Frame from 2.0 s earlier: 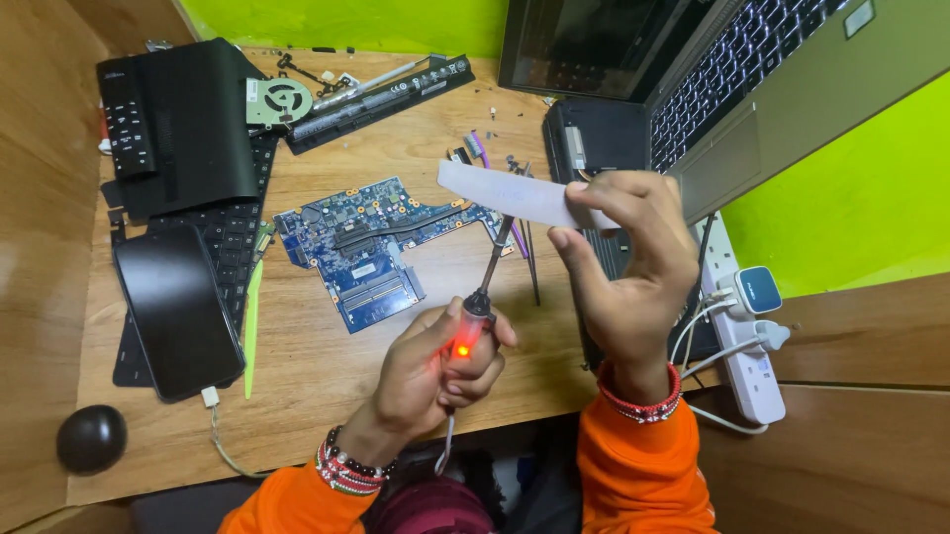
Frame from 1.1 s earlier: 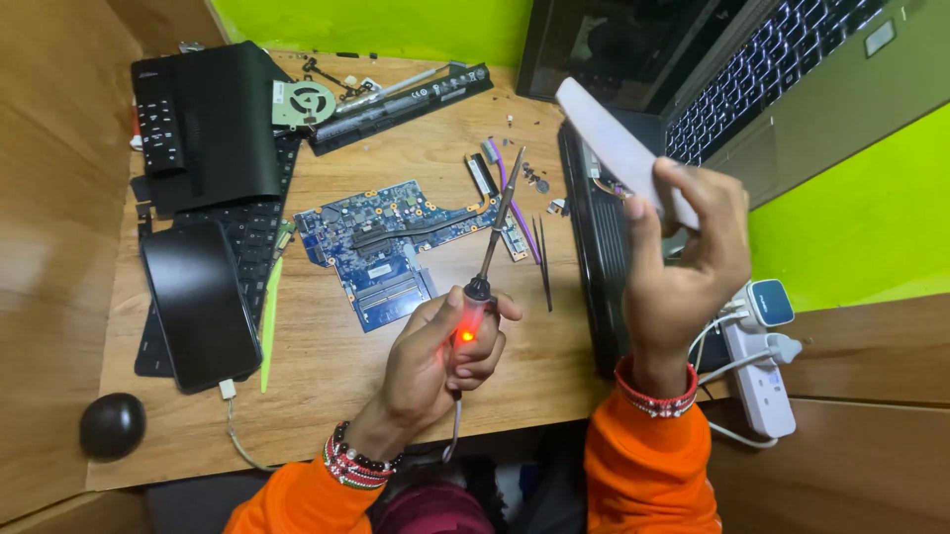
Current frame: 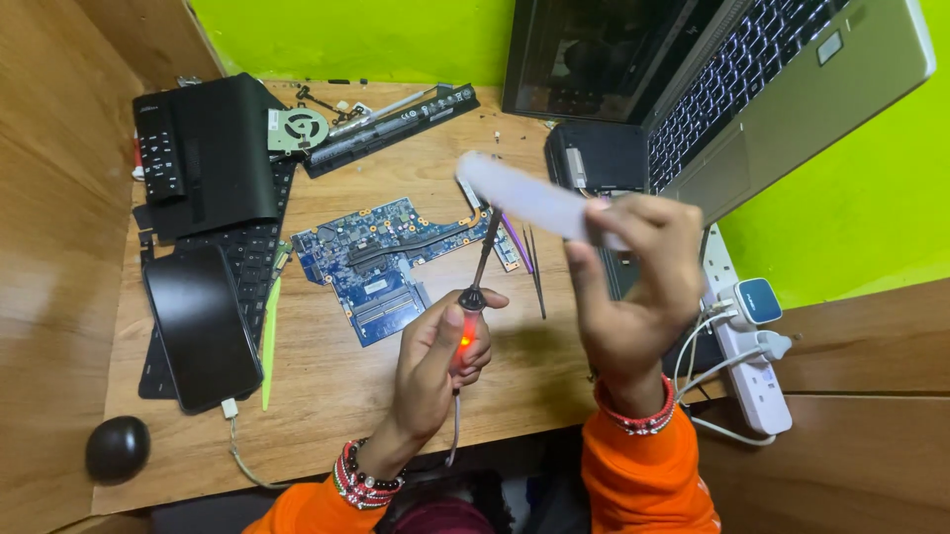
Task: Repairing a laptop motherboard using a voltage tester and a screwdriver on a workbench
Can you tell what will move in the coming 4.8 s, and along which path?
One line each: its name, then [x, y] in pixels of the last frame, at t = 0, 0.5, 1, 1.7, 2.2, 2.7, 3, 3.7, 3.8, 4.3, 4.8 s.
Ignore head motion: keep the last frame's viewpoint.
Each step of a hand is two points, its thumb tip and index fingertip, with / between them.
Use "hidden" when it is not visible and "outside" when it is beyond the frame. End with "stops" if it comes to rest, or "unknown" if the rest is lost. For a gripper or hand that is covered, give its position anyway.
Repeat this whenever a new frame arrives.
soldering iron with red indicator light: [472, 300] [473, 300] [471, 300] [472, 306] [466, 301] [465, 299] [467, 298] [469, 301] [468, 303] [462, 312] [476, 322]
curved white nail file: [537, 199] [609, 162] [586, 186] [589, 170] [581, 171] [574, 172] [532, 181] [502, 191] [501, 187] [541, 194] [554, 206]
left hand: [459, 308]/[502, 306] [474, 319]/[476, 309] [489, 316]/[459, 321] [488, 321]/[460, 333] [480, 317]/[457, 327] [472, 311]/[457, 329] [473, 316]/[458, 329] [482, 318]/[460, 323] [481, 319]/[455, 327] [478, 332]/[447, 334] [493, 345]/[458, 343]
right hand: [575, 237]/[595, 211] [629, 207]/[649, 186] [614, 230]/[628, 204] [611, 203]/[622, 184] [606, 202]/[615, 184] [605, 205]/[606, 190] [564, 212]/[574, 194] [537, 224]/[542, 204] [538, 215]/[539, 196] [590, 213]/[583, 198] [599, 218]/[589, 207]

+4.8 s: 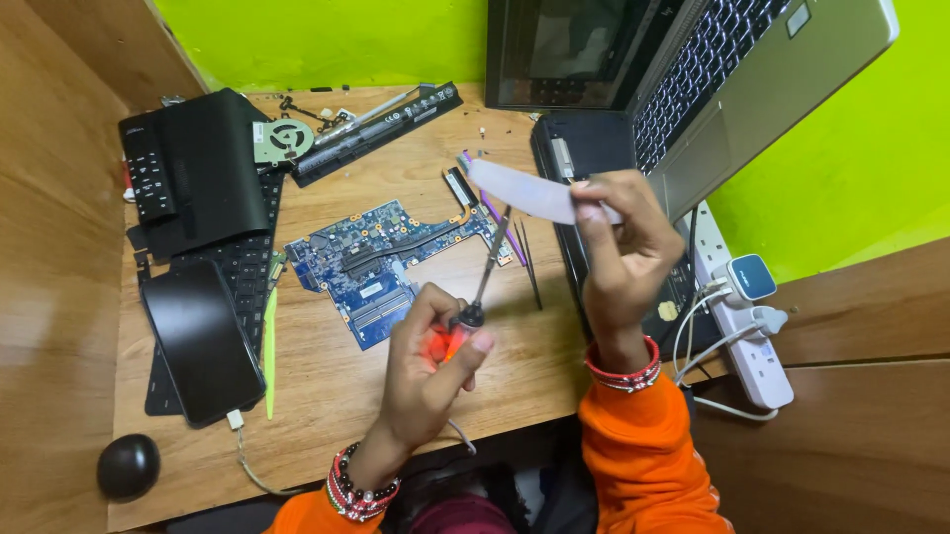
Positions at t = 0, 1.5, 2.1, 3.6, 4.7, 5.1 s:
soldering iron with red indicator light: [472, 316] [450, 318] [459, 316] [444, 317] [455, 327] [450, 329]
curved white nail file: [540, 196] [550, 181] [540, 206] [528, 202] [510, 214] [558, 172]
left hand: [490, 337]/[455, 338] [462, 338]/[439, 340] [471, 334]/[445, 335] [433, 333]/[450, 336] [440, 343]/[461, 344] [434, 342]/[453, 348]
right hand: [585, 204]/[575, 194] [604, 198]/[592, 186] [594, 209]/[579, 201] [579, 203]/[563, 197] [566, 209]/[548, 204] [606, 181]/[594, 172]

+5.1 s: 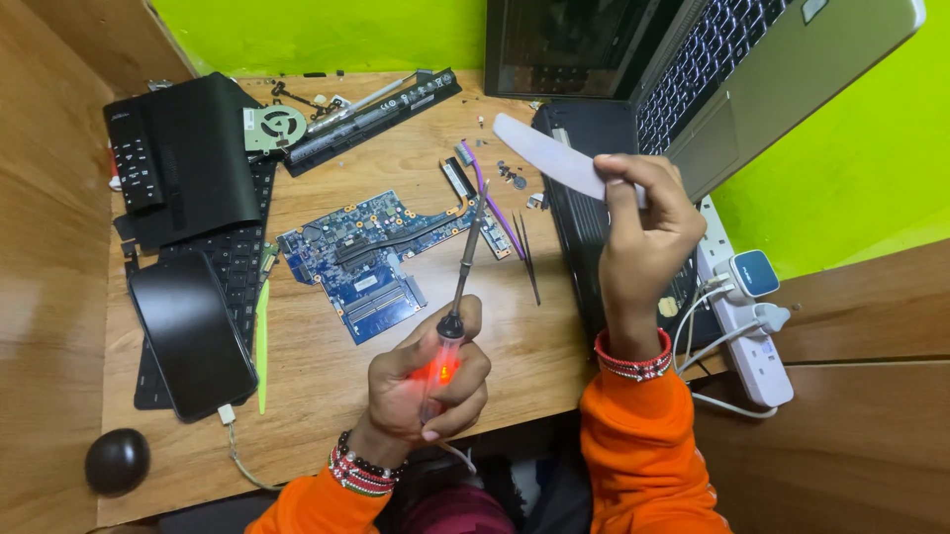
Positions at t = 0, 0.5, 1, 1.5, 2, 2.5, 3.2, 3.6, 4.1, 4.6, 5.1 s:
soldering iron with red indicator light: [451, 326] [451, 325] [444, 328] [446, 323] [469, 324] [452, 318] [464, 318] [470, 320] [461, 318] [473, 319] [466, 313]
curved white nail file: [564, 163] [532, 200] [551, 171] [564, 189] [543, 194] [562, 189] [586, 176] [546, 210] [597, 166] [548, 209] [602, 168]
left hand: [434, 340]/[454, 346] [435, 341]/[458, 341] [428, 337]/[449, 349] [429, 329]/[455, 352] [454, 333]/[479, 353] [431, 316]/[470, 342] [443, 318]/[482, 340] [451, 321]/[488, 342] [440, 321]/[479, 338] [462, 326]/[487, 329] [469, 327]/[477, 314]
right hand: [614, 173]/[602, 164] [588, 195]/[573, 191] [600, 173]/[588, 167] [618, 190]/[603, 184] [602, 194]/[587, 186] [616, 187]/[602, 185] [637, 180]/[623, 180] [603, 197]/[586, 201] [644, 181]/[631, 176] [605, 200]/[593, 202] [656, 181]/[644, 178]

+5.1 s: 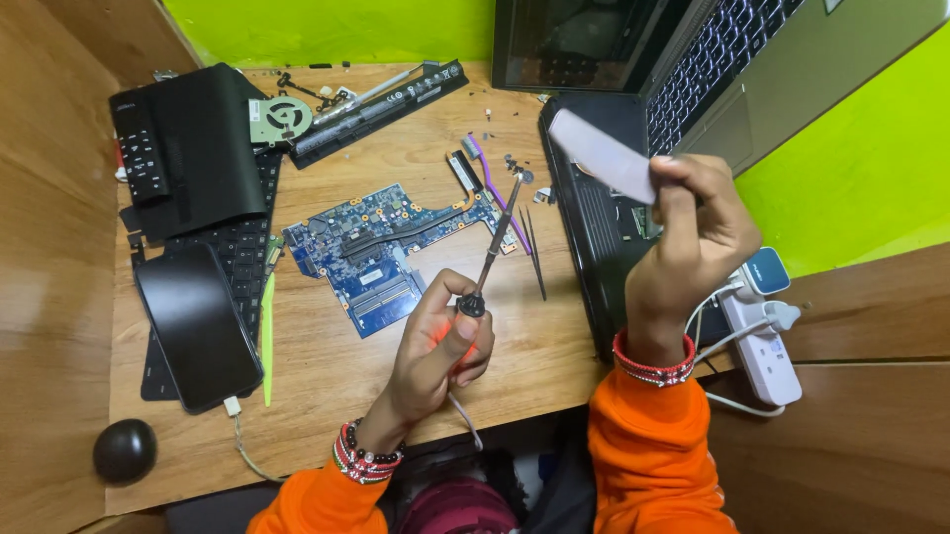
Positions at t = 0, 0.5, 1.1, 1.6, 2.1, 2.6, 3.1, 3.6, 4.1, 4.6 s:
soldering iron with red indicator light: [471, 306] [477, 305] [467, 294] [459, 280] [460, 284] [460, 286] [463, 290] [461, 286] [460, 280] [458, 274]
curved white nail file: [610, 160] [527, 211] [591, 164] [532, 204] [592, 163] [516, 194] [500, 208] [499, 204] [483, 211] [574, 178]
left hand: [473, 320]/[481, 307] [484, 324]/[483, 306] [472, 307]/[488, 301] [451, 296]/[482, 303] [450, 295]/[481, 309] [447, 300]/[481, 315] [449, 305]/[482, 320] [447, 299]/[480, 313] [453, 299]/[478, 308] [458, 296]/[472, 296]
right hand: [665, 174]/[653, 171] [597, 196]/[579, 201] [643, 178]/[633, 169] [590, 188]/[573, 192] [647, 171]/[632, 171] [581, 189]/[559, 194] [576, 202]/[551, 211] [560, 193]/[543, 200] [550, 201]/[528, 206] [634, 179]/[616, 183]

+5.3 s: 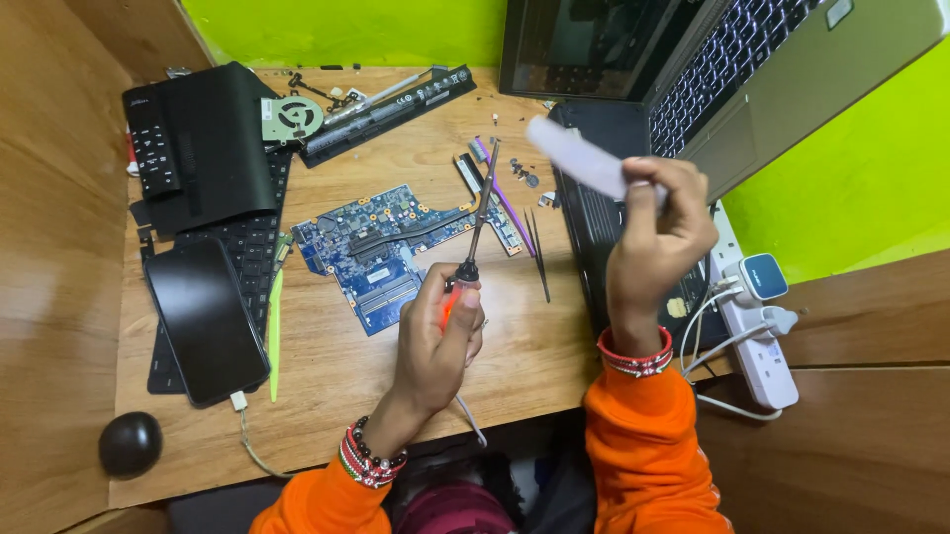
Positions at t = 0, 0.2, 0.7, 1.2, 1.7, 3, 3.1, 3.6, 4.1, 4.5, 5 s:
soldering iron with red indicator light: [468, 273] [471, 275] [473, 276] [473, 277] [471, 275] [441, 255] [438, 248] [433, 246] [453, 254] stops
curved white nail file: [589, 165] [498, 206] [501, 209] [500, 206] [500, 208] [557, 168] [556, 168] [521, 183] [549, 161] [484, 200] [489, 191]
left hand: [468, 293]/[481, 294] [474, 295]/[486, 298] [470, 296]/[489, 300] [473, 297]/[491, 301] [470, 295]/[489, 299] [453, 281]/[437, 268] [448, 273]/[431, 263] [430, 270]/[455, 263] [449, 282]/[463, 260] [454, 282]/[459, 257] [455, 281]/[450, 259]
right hand: [641, 180]/[624, 172] [555, 198]/[535, 205] [558, 204]/[534, 203] [559, 202]/[540, 206] [557, 204]/[537, 203] [605, 179]/[594, 172] [606, 178]/[596, 169] [573, 185]/[557, 181] [597, 176]/[583, 168] [540, 199]/[523, 196] [542, 196]/[528, 193]

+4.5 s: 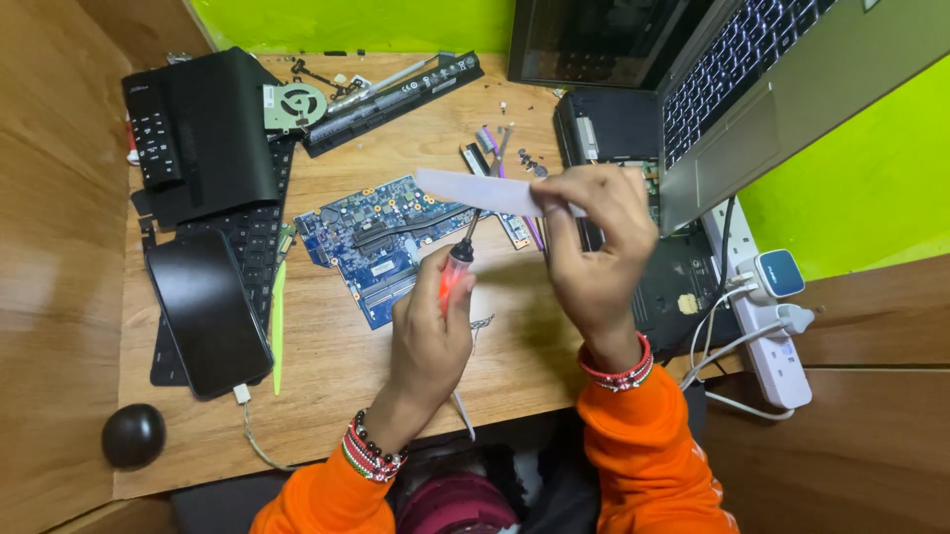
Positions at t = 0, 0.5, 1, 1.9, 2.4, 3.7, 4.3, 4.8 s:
soldering iron with red indicator light: [462, 251] [456, 250] [458, 252] [465, 254] [467, 254] [476, 260] [485, 265] [429, 246]
curved white nail file: [491, 193] [497, 184] [493, 183] [503, 190] [524, 176] [551, 171] [551, 179] [598, 114]
left hand: [460, 277]/[465, 251] [461, 276]/[455, 253] [466, 279]/[453, 255] [471, 279]/[476, 263] [462, 274]/[495, 275] [458, 277]/[499, 295] [469, 280]/[506, 300] [411, 257]/[455, 262]
right hand: [550, 193]/[532, 189] [552, 190]/[537, 186] [550, 192]/[531, 183] [564, 197]/[541, 188] [582, 183]/[565, 173] [604, 180]/[591, 170] [610, 178]/[593, 166] [642, 170]/[639, 133]

